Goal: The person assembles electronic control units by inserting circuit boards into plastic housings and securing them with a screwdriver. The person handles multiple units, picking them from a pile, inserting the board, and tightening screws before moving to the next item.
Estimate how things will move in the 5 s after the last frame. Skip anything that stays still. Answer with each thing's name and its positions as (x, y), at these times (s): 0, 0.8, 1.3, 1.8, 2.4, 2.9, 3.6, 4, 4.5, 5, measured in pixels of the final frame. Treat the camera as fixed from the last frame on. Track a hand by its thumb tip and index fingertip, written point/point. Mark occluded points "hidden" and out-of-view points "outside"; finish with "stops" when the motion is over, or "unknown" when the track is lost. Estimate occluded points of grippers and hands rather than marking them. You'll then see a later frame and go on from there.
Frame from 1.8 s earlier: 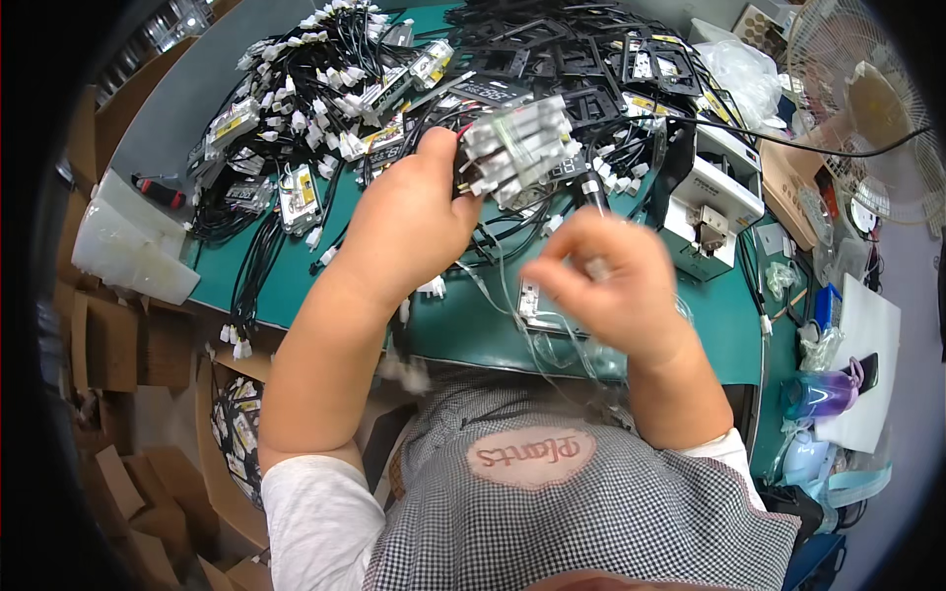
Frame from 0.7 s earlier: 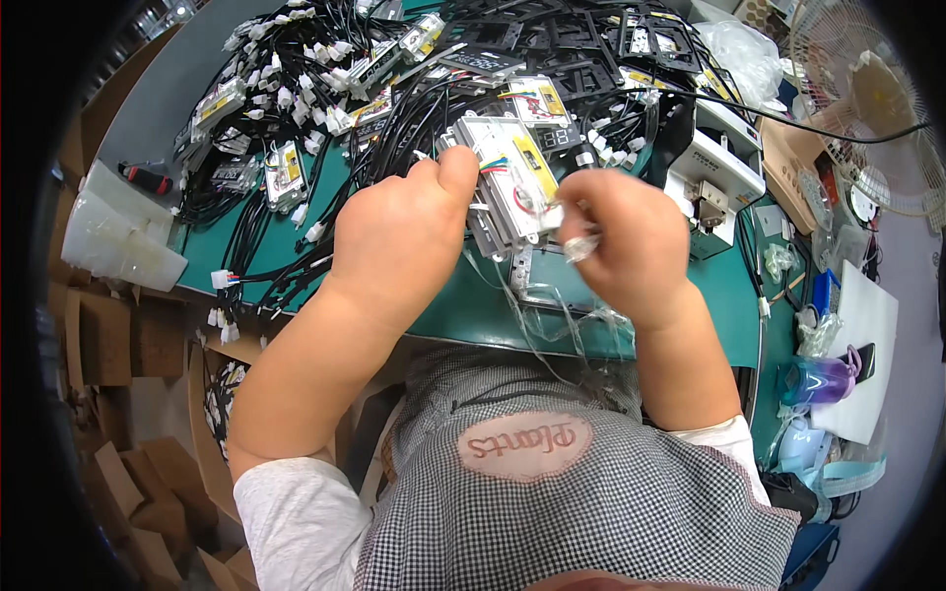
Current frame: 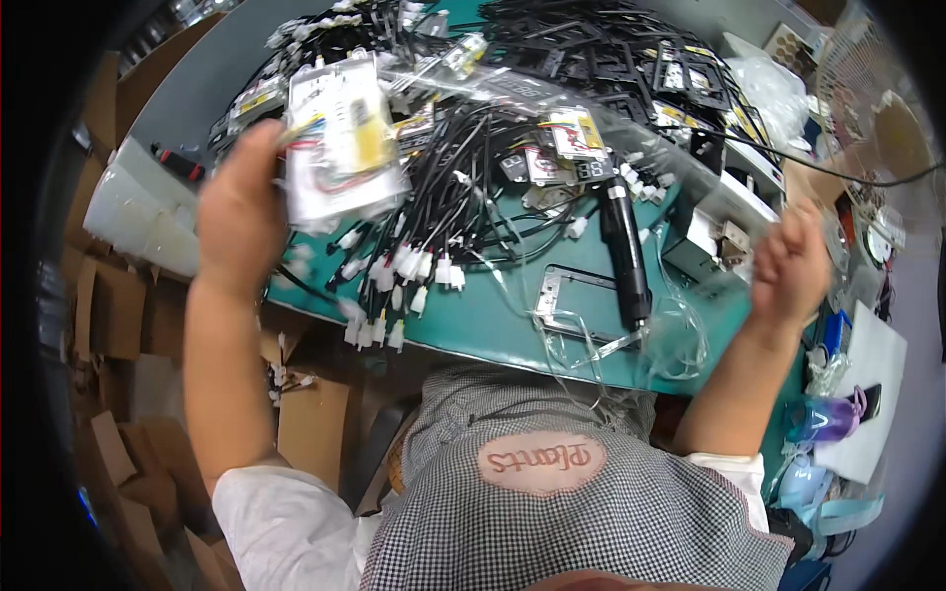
stack of wired display modules 1: (343, 140) (190, 197) (507, 65) (489, 80) (489, 80) (489, 80) (489, 80) (489, 80) (489, 80) hidden
stack of wired display modules 2: (318, 180) (318, 180) (318, 180) (318, 180) (316, 184) (230, 99) (309, 210) stops
stack of wired display modules 3: (257, 98) (257, 98) (257, 98) (257, 98) (257, 98) (257, 98) (257, 98) (267, 96) (206, 45) outside
bunch of clear tape strips: (702, 288) (768, 336) (747, 322) (712, 315) (705, 321) (700, 322) (695, 309) (694, 304) (685, 313) (674, 256)
left hand: (269, 168)/(285, 132) (174, 229)/(171, 219) (501, 110)/(471, 72) (297, 165)/(287, 161) (302, 219)/(291, 183) (220, 121)/(229, 121) (279, 217)/(279, 198) (253, 123)/(247, 87) (215, 48)/(201, 55) unknown
right hand: (806, 210)/(797, 196) (875, 302)/(871, 303) (856, 272)/(854, 257) (814, 227)/(811, 212) (806, 229)/(803, 214) (809, 239)/(806, 222) (773, 212)/(766, 199) (771, 216)/(765, 210) (770, 220)/(765, 212) (699, 191)/(709, 141)

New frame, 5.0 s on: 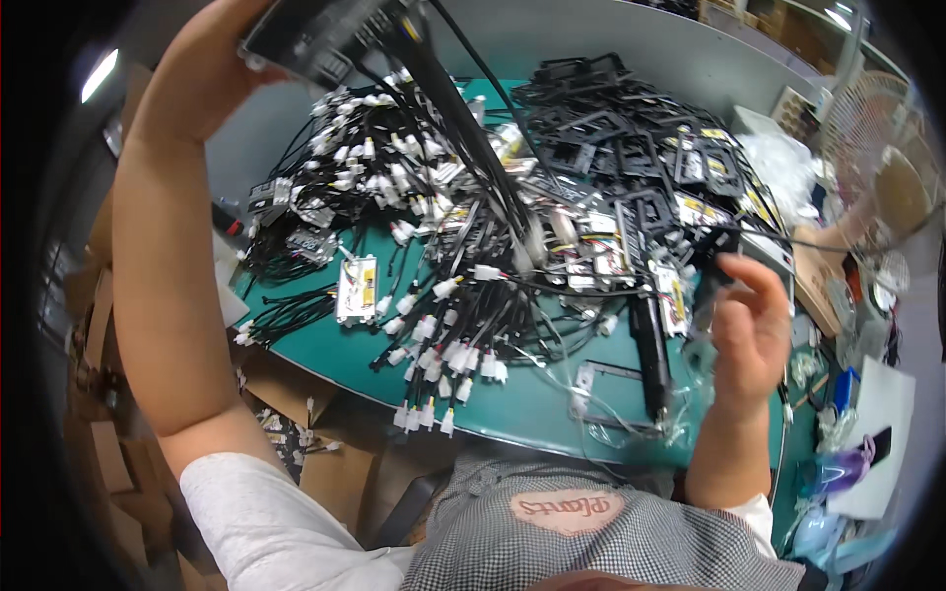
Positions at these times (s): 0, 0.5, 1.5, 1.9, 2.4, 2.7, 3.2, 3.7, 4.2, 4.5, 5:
stack of wired display modules 3: (325, 33) (715, 215) (425, 80) (500, 167) (596, 243) (496, 292) (332, 221) (402, 225) (224, 253) (312, 200) (525, 190)
bunch of clear tape strips: (695, 362) (722, 361) (763, 360) (722, 370) (650, 337) (713, 386) (693, 414) (661, 383) (808, 362) (750, 386) (702, 364)
left hand: outside (651, 234)/(669, 240) (428, 150)/(413, 150) (478, 224)/(456, 206) (544, 299)/(534, 264) (441, 270)/(450, 241) (308, 255)/(301, 239) (355, 257)/(358, 227) (203, 279)/(203, 270) (294, 225)/(286, 238) (503, 252)/(485, 212)
right hand: (717, 306)/(727, 259) (642, 317)/(629, 334) (872, 317)/(863, 313) (735, 317)/(746, 282) (610, 328)/(639, 303) (793, 282)/(791, 285) (754, 292)/(738, 267) (686, 297)/(676, 332) (869, 341)/(861, 360) (870, 335)/(848, 368) (818, 304)/(780, 299)

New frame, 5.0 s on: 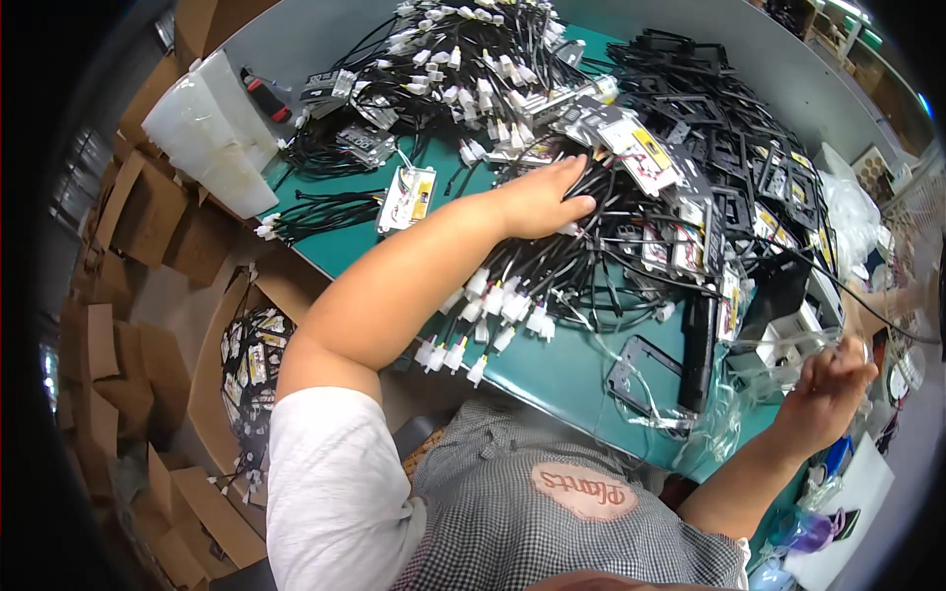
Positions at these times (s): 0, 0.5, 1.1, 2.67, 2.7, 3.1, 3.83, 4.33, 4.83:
stack of wired display modules 4: (328, 90) (338, 85) (323, 82) (830, 277) (828, 278) (766, 173) (653, 202) (278, 88) (359, 79)
bunch of clear tape strips: (754, 387) (734, 353) (734, 346) (723, 409) (726, 410) (740, 425) (781, 396) (801, 402) (800, 439)
left hand: (590, 203)/(578, 156) (344, 69)/(340, 74) (320, 65)/(317, 80) (744, 324)/(735, 285) (741, 322)/(730, 290) (670, 212)/(635, 268) (528, 195)/(546, 183) (244, 128)/(251, 120) (318, 105)/(309, 112)
right hand: (869, 374)/(842, 354) (819, 307)/(803, 334) (816, 312)/(800, 336) (827, 321)/(773, 305) (827, 324)/(771, 307) (804, 338)/(774, 287) (885, 348)/(876, 352) (871, 411)/(864, 426) (890, 441)/(871, 458)

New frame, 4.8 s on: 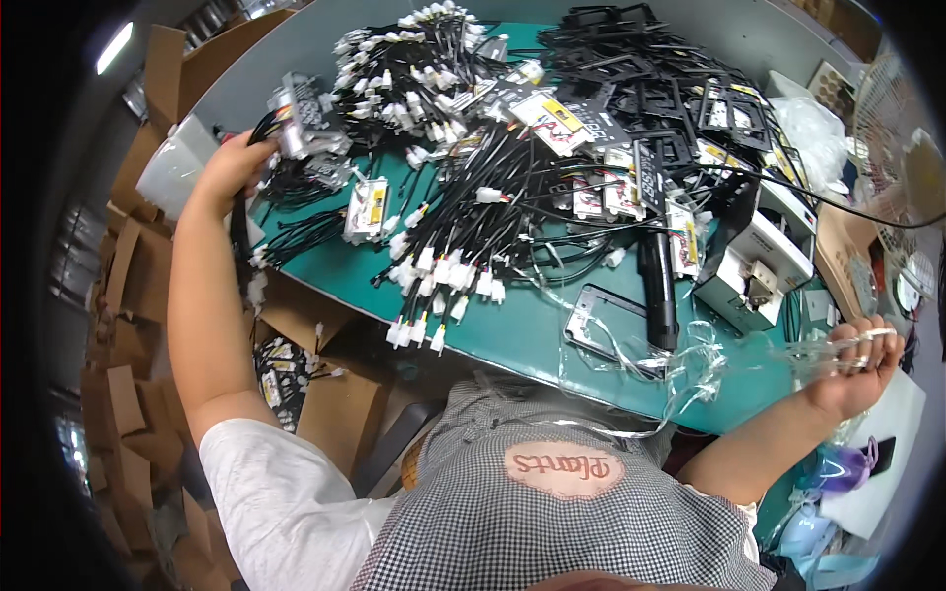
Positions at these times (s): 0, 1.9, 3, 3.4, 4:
bunch of clear tape strips: (791, 358) (675, 236) (815, 526) (831, 564) hidden
left hand: (275, 143)/(270, 150) (871, 66)/(833, 54) (606, 235)/(624, 221) (593, 220)/(612, 210) (591, 221)/(608, 211)
right hand: (899, 338)/(882, 363) (725, 210)/(711, 110) unknown

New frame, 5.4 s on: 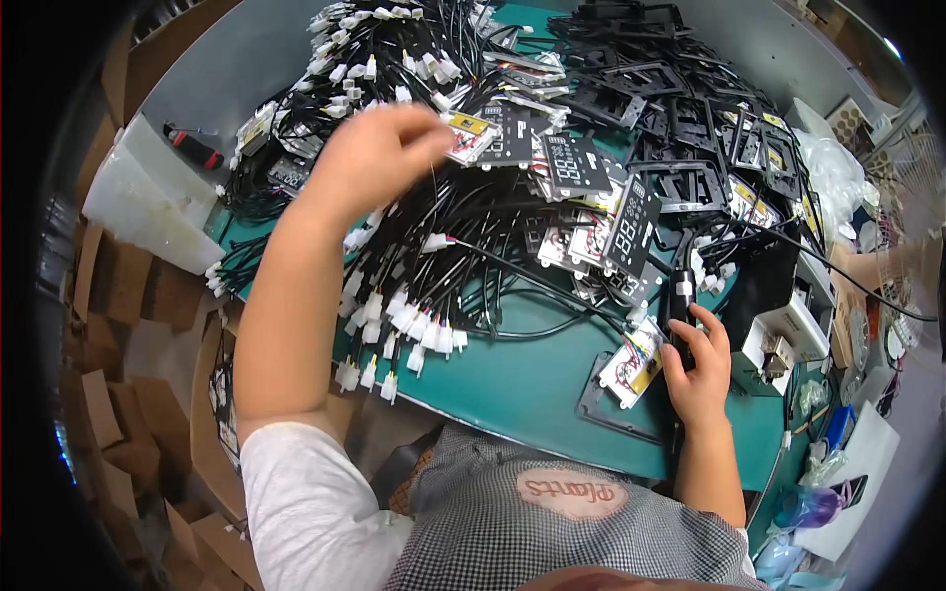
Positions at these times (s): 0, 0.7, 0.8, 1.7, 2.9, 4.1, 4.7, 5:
stack of wired display modules 5: hidden hidden hidden (663, 68) (659, 88) (410, 212) (131, 183) (218, 134)
single clear tape strip: hidden hidden hidden hidden hidden (696, 338) (868, 403) (877, 444)
left hand: (444, 147)/(438, 141) (447, 35)/(450, 37) (432, 21)/(438, 23) (468, 101)/(426, 164) (644, 266)/(613, 225) (335, 204)/(364, 142) (90, 239)/(94, 222) (175, 180)/(176, 165)
right hand: (669, 352)/(677, 327) (665, 355)/(675, 331) (666, 355)/(676, 331) (659, 348)/(766, 201) (682, 284)/(734, 265) (835, 296)/(829, 295) (879, 430)/(870, 431) (899, 459)/(885, 468)

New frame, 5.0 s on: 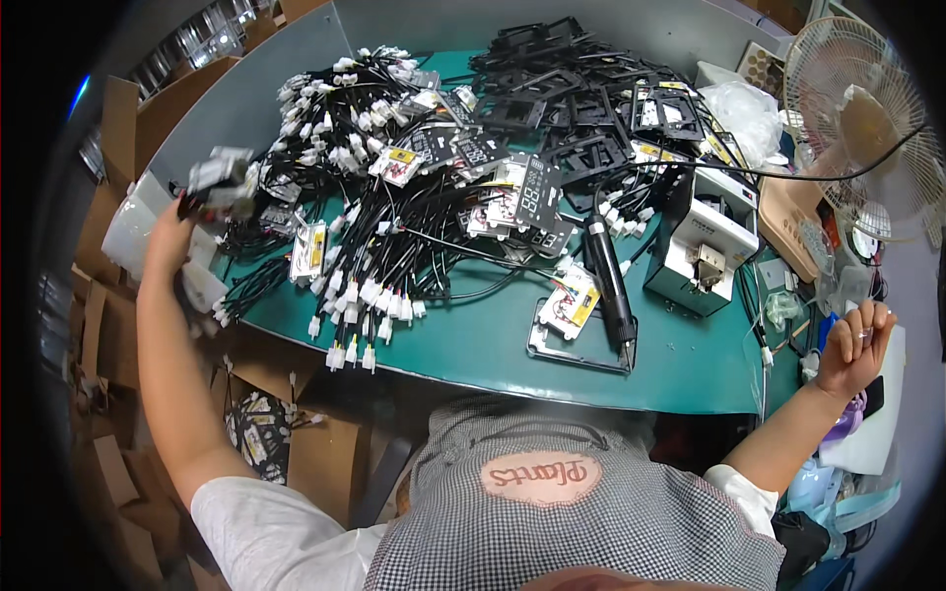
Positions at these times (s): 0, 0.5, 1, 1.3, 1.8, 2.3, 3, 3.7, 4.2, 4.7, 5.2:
stack of wired display modules 2: (307, 251) (307, 251) (307, 251) (310, 252) (315, 253) (249, 175) (292, 226) (318, 248) stops
stack of wired display modules 5: (222, 180) (468, 110) (490, 117) (490, 117) (490, 117) (490, 117) (490, 117) (490, 117) (490, 117) (490, 117) hidden
stack of wired display modules 6: (278, 220) (278, 220) (278, 220) (278, 220) (278, 220) (278, 220) (281, 224) (284, 227) (158, 141) (371, 106) (527, 207)
single clear tape strip: (854, 310) (730, 420) (716, 307) (704, 292) (673, 304) (673, 306) (656, 291) (641, 288) (644, 276) (636, 259) (624, 219)
left hand: (189, 217)/(188, 207) (429, 153)/(413, 111) (434, 227)/(422, 182) (331, 212)/(321, 192) (294, 271)/(293, 252) (228, 197)/(229, 199) (269, 242)/(272, 228) (276, 255)/(264, 241) (143, 160)/(168, 159) (327, 186)/(356, 181) (465, 294)/(487, 298)
right hand: (889, 314)/(876, 327) (789, 385)/(761, 395) (698, 320)/(707, 326) (705, 294)/(706, 298) (699, 293)/(694, 300) (699, 286)/(691, 294) (682, 261)/(674, 273) (654, 255)/(651, 270) (665, 251)/(661, 265) (624, 267)/(641, 277) (578, 228)/(584, 207)

